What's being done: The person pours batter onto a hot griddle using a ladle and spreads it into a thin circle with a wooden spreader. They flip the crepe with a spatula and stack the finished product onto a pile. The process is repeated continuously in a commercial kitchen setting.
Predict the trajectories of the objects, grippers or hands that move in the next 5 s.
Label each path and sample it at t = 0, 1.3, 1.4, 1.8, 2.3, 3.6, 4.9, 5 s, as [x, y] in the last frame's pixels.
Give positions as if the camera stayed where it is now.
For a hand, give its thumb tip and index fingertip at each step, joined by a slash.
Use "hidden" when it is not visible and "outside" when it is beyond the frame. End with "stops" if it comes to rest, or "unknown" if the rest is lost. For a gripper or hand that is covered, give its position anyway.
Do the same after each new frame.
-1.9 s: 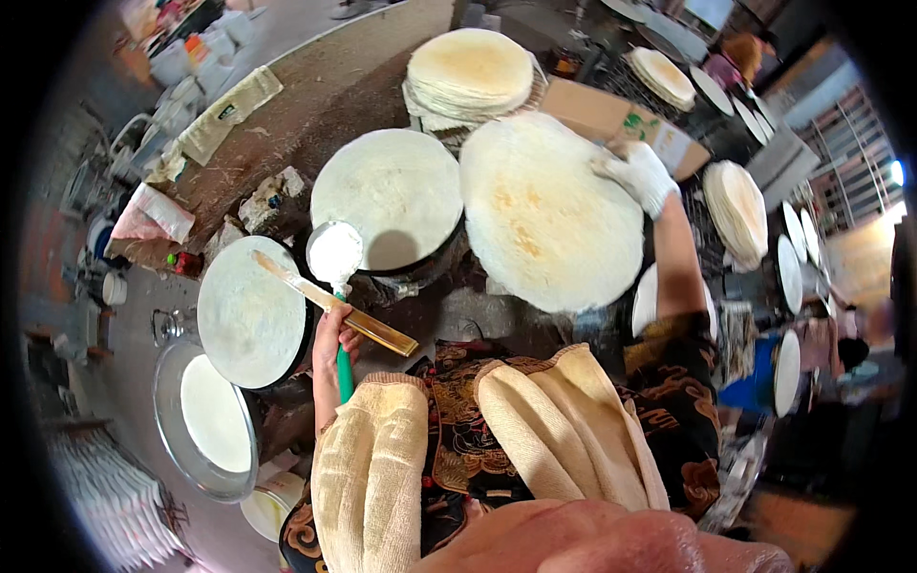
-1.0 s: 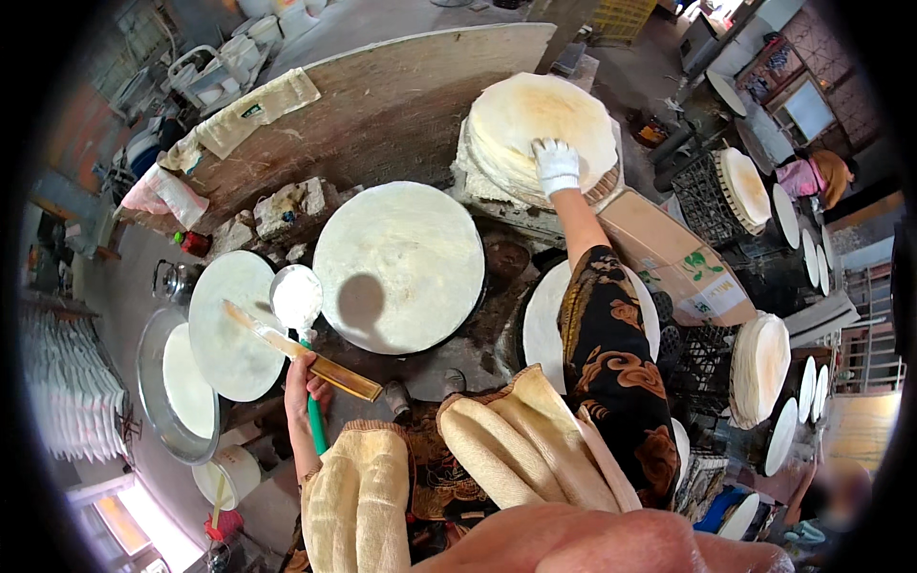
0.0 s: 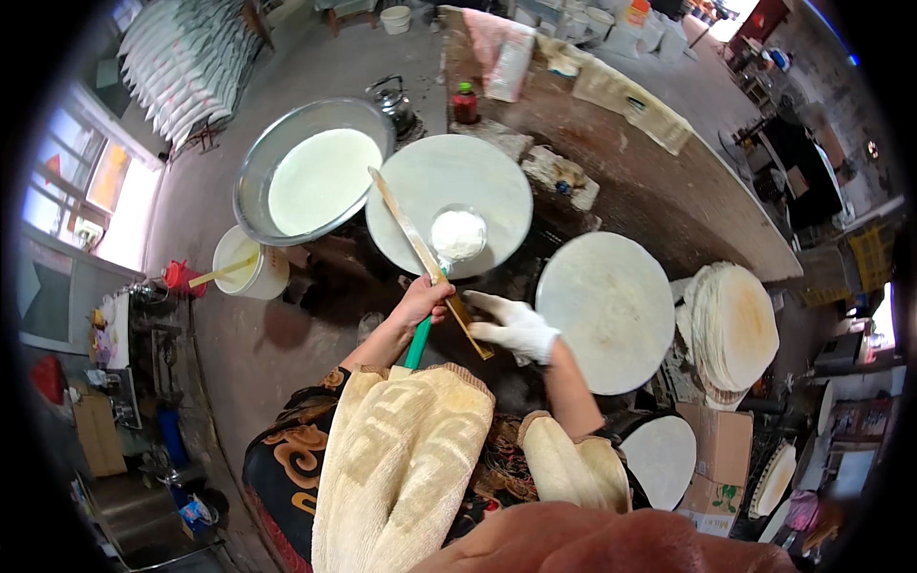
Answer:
green-handled metal ladle: [446, 264] [319, 204] [306, 170] [216, 56] [283, 131] outside outside outside
long wooden spreader: [427, 262] [330, 220] [318, 201] [285, 87] [366, 181] [327, 555] outside outside
left hand: [454, 286]/[445, 289] [321, 207]/[318, 209] [309, 175]/[306, 178] [225, 66]/[226, 67] [280, 140]/[274, 144] outside outside outside
right hand: [480, 326]/[474, 295] [337, 238]/[341, 241] [323, 219]/[328, 223] [303, 126]/[309, 135] [393, 224]/[400, 233] [282, 531]/[287, 516] outside outside

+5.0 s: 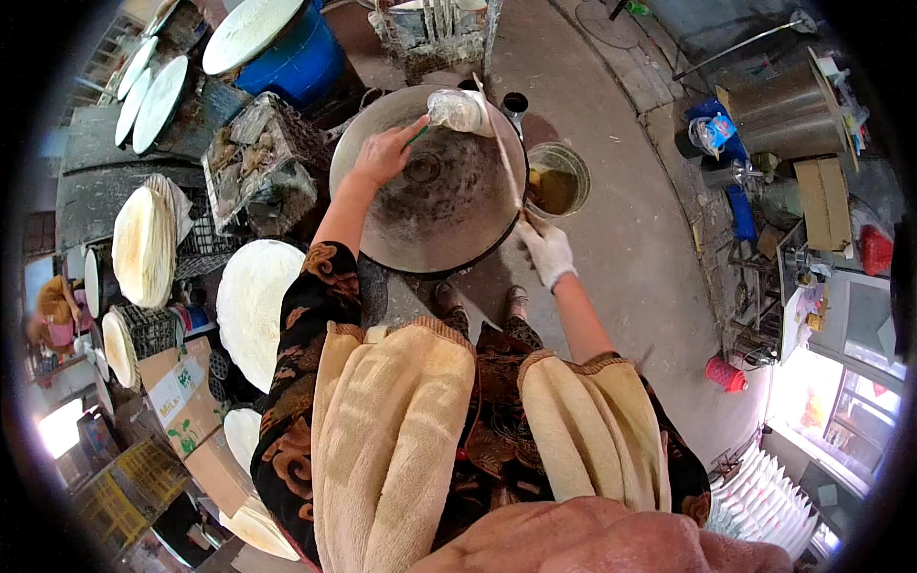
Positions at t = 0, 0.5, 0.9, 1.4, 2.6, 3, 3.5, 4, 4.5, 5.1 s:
green-handled metal ladle: [433, 116] [371, 128] [341, 161] [333, 213] [424, 306] [386, 301] [282, 382] [297, 374] [294, 387] [300, 399]
long wooden spreader: [506, 160] [490, 159] [477, 163] [457, 122] [417, 193] [433, 192] [439, 193] [477, 201] [397, 238] [437, 228]
left hand: [408, 147]/[426, 114] [362, 167]/[367, 129] [338, 199]/[333, 165] [348, 250]/[328, 218] [430, 335]/[416, 311] [395, 320]/[373, 308] [310, 374]/[297, 374] [302, 382]/[317, 386] [299, 393]/[298, 376] [310, 405]/[332, 425]
right hand: [523, 228]/[523, 223] [504, 218]/[507, 210] [507, 194]/[504, 195] [518, 159]/[516, 162] [474, 142]/[468, 144] [489, 136]/[487, 139] [493, 120]/[493, 124] [555, 142]/[547, 137] [447, 289]/[451, 279] [464, 254]/[470, 242]

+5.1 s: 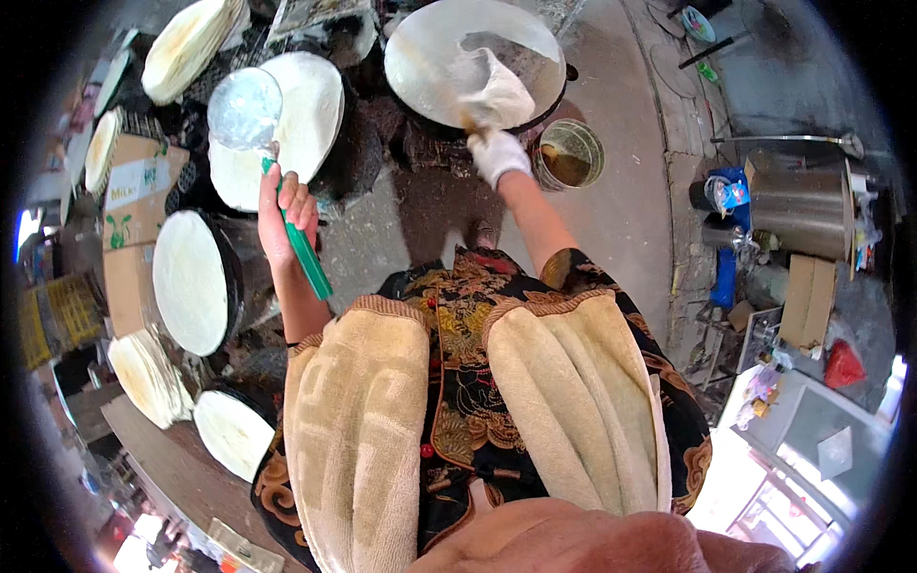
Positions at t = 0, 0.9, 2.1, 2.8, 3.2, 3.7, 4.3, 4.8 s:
green-handled metal ladle: [268, 152] [336, 111] [386, 118] [406, 122] [412, 85] [431, 72] [420, 48] [336, 172]
long wooden spreader: [466, 103] [512, 85] [511, 73] [497, 70] [496, 81] [503, 74] [438, 124] [383, 129]
left hand: [271, 168]/[279, 198] [335, 137]/[342, 145] [387, 139]/[391, 141] [406, 132]/[404, 146] [415, 89]/[413, 101] [444, 78]/[443, 84] [431, 54]/[428, 62] [340, 174]/[346, 177]
right hand: [480, 133]/[487, 133] [542, 122]/[548, 121] [515, 100]/[505, 110] [513, 100]/[512, 101] [534, 119]/[529, 112] [512, 115]/[506, 115] [462, 155]/[463, 147] [436, 198]/[438, 180]

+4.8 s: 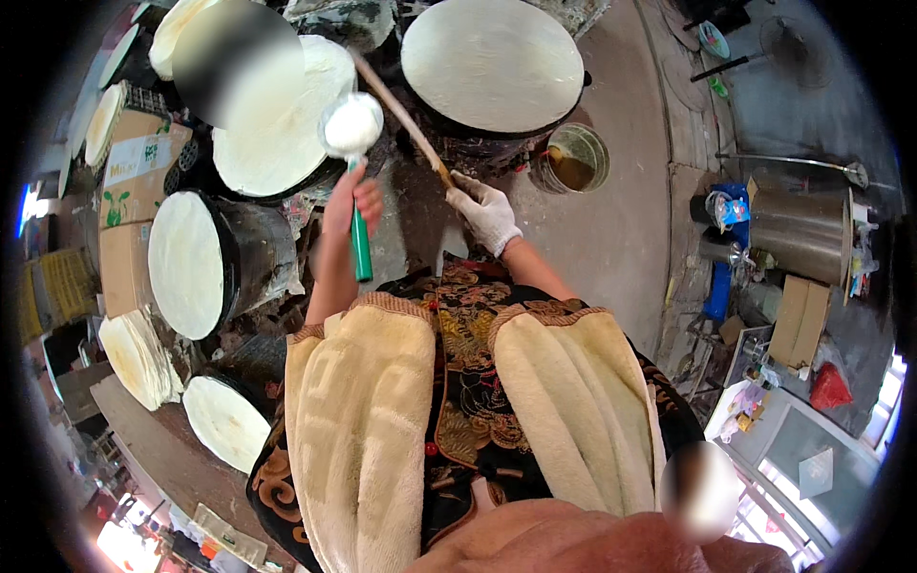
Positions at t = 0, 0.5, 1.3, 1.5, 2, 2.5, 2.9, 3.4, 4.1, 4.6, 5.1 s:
green-handled metal ladle: [354, 158] [296, 263] [275, 318] [284, 347] [298, 392] [267, 418] [261, 437] [257, 439] [260, 435] [283, 443] [352, 436]
long wooden spreader: [404, 119] [287, 287] [276, 337] [290, 364] [304, 404] [274, 427] [269, 445] [265, 444] [268, 441] [292, 446] [362, 440]
large thin crepe: [284, 117] [284, 117] [284, 117] [284, 117] [275, 150] [185, 267] [203, 331] [132, 341] [151, 316] stops
left hand: [357, 160]/[364, 165] [306, 272]/[306, 293] [280, 319]/[293, 342] [293, 347]/[306, 367] [305, 389]/[316, 399] [272, 413]/[281, 419] [266, 432]/[272, 435] [262, 435]/[267, 436] [265, 434]/[267, 434] [287, 438]/[292, 439] [351, 429]/[357, 428]
right hand: [452, 194]/[455, 176] [408, 148]/[412, 142] [451, 175]/[465, 166] [328, 83]/[345, 74] [297, 101]/[307, 90] [160, 258]/[161, 236] [155, 325]/[156, 308] [98, 354]/[91, 348] [165, 323]/[160, 325] [187, 338]/[192, 332] [277, 325]/[281, 320]

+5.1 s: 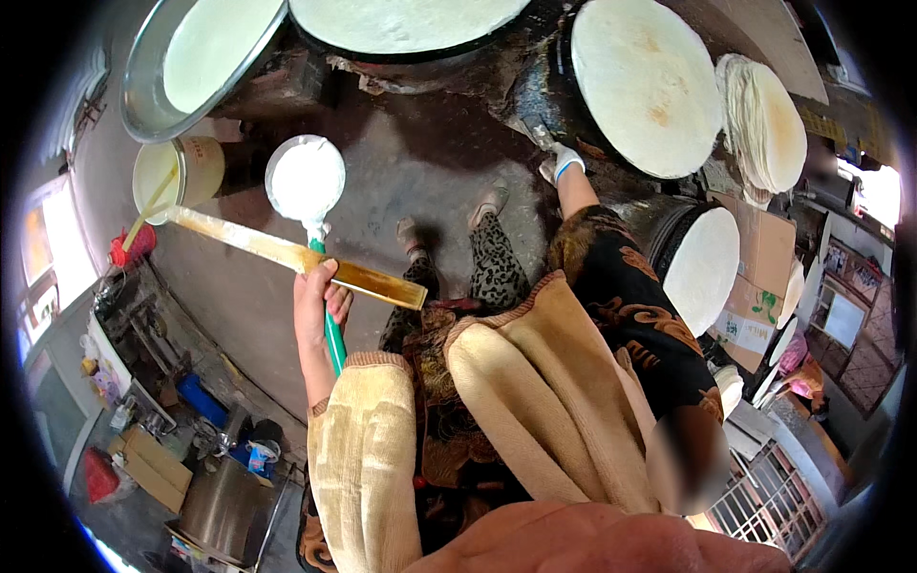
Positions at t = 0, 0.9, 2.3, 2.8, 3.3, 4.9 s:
green-handled metal ladle: [314, 229] [307, 239] [348, 192] [387, 243] [395, 221] [193, 125]
long wooden spreader: [294, 256] [293, 268] [313, 242] [335, 297] [337, 282] [203, 134]
large thin crepe: [646, 85] [646, 85] [671, 91] hidden [789, 151] [789, 162]
left hand: [328, 258]/[322, 273] [322, 269]/[317, 282] [353, 247]/[343, 269] [379, 295]/[370, 318] [384, 280]/[374, 304] [199, 120]/[198, 126]
right hand: [556, 144]/[552, 153] [560, 136]/[557, 141] [806, 109]/[797, 105] unknown

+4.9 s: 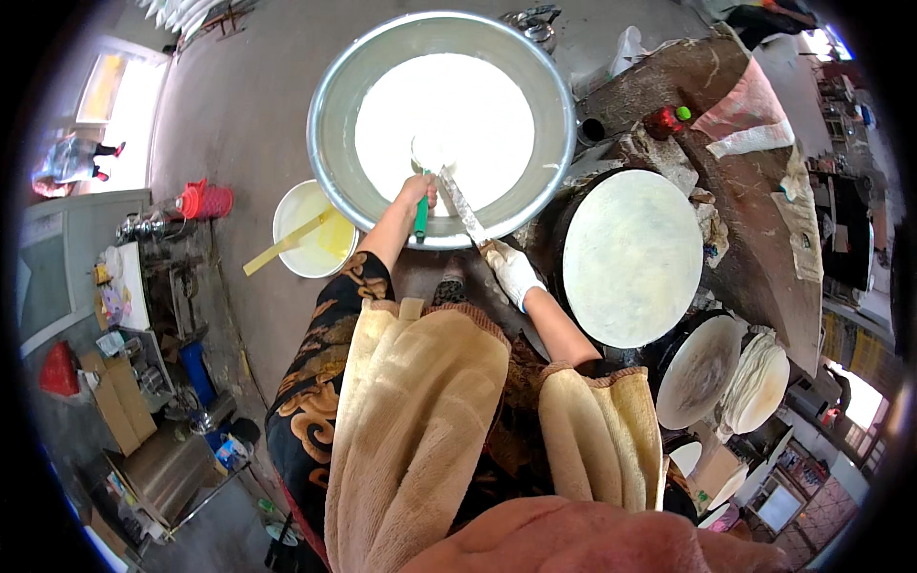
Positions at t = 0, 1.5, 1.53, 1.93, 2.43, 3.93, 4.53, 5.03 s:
green-handled metal ladle: [426, 172] [693, 235] [719, 268] [698, 457] [727, 403] [706, 344] [664, 370] [622, 403]
long wooden spreader: [466, 215] [680, 332] [681, 366] [667, 465] [662, 457] [719, 423] [694, 399] [690, 400]
left hand: [434, 174]/[431, 178] [683, 243]/[679, 244] [694, 282]/[690, 282] [695, 455]/[689, 456] [712, 408]/[721, 400] [674, 348]/[709, 345] [634, 383]/[665, 370] [593, 417]/[624, 406]
right hand: [490, 250]/[484, 241] [652, 409]/[666, 400] [642, 430]/[654, 421] [628, 496]/[621, 480] [618, 488]/[618, 477] [679, 464]/[676, 451] [680, 446]/[673, 434] [695, 442]/[689, 437]

